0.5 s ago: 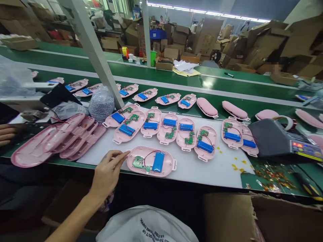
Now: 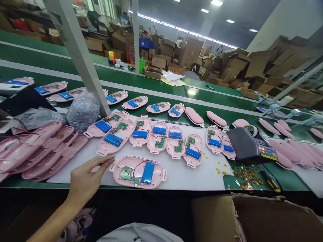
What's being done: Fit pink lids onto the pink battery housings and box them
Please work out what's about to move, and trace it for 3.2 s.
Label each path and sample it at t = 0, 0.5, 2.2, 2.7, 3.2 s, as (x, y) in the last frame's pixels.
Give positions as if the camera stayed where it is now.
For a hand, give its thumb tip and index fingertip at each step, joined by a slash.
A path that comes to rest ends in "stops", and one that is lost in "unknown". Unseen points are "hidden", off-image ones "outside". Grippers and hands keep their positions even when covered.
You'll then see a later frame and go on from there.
pink plastic lid: hidden hidden hidden (144, 151) (133, 159)
left hand: (112, 159)/(113, 157) (118, 160)/(120, 159) unknown

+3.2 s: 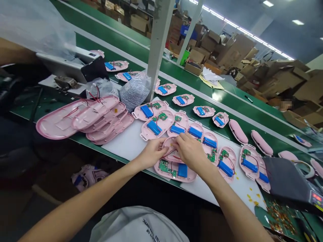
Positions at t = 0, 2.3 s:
right hand: (176, 144)/(177, 146) (277, 177)/(271, 177)

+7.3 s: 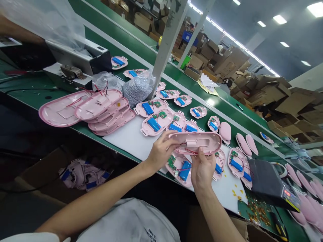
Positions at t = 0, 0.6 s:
pink plastic lid: (195, 143) (187, 145)
right hand: (201, 146)/(208, 140) (184, 144)/(181, 139)

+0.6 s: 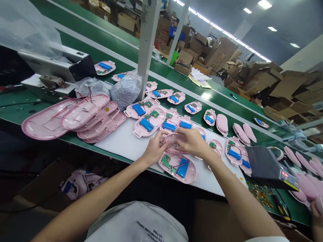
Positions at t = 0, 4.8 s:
left hand: (174, 142)/(170, 136) (178, 136)/(171, 137)
right hand: (178, 140)/(175, 136) (271, 170)/(270, 173)

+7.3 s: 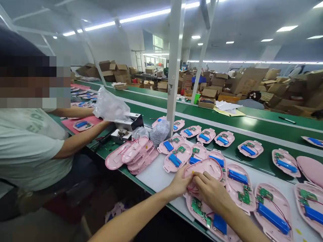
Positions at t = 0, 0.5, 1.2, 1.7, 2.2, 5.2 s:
pink battery housing: (212, 218) (212, 218) (212, 218) (207, 202) (263, 187) (289, 153)
pink plastic lid: (203, 172) (204, 171) (204, 172) (205, 197) (260, 184) (289, 149)
pink battery housing: (250, 149) (250, 149) (250, 149) (250, 149) (256, 136) (163, 169)
left hand: (196, 172)/(196, 166) (197, 172)/(197, 164) (192, 172)/(198, 167) (196, 181)/(214, 187) (268, 136)/(262, 131) (248, 237)/(240, 201)
right hand: (198, 181)/(192, 181) (201, 179)/(201, 183) (196, 180)/(207, 191) (206, 218)/(211, 181) (272, 193)/(279, 176) unknown

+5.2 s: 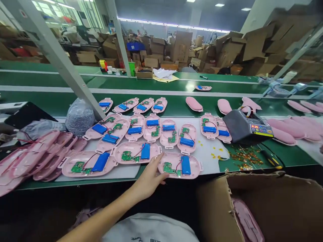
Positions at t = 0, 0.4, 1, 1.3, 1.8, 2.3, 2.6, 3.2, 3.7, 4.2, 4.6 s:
pink plastic lid: hidden (285, 212) (185, 137) (183, 138) (174, 143) (170, 156) (166, 150) (172, 147) (169, 150) (171, 152) (173, 147)
left hand: (168, 173)/(165, 153) (142, 168)/(153, 169) (160, 153)/(161, 154) (162, 155)/(162, 151) (164, 150)/(161, 151) (168, 155)/(159, 150) (164, 148)/(163, 146) (165, 144)/(161, 141) (165, 151)/(167, 143) (163, 153)/(167, 145) (166, 143)/(166, 143)

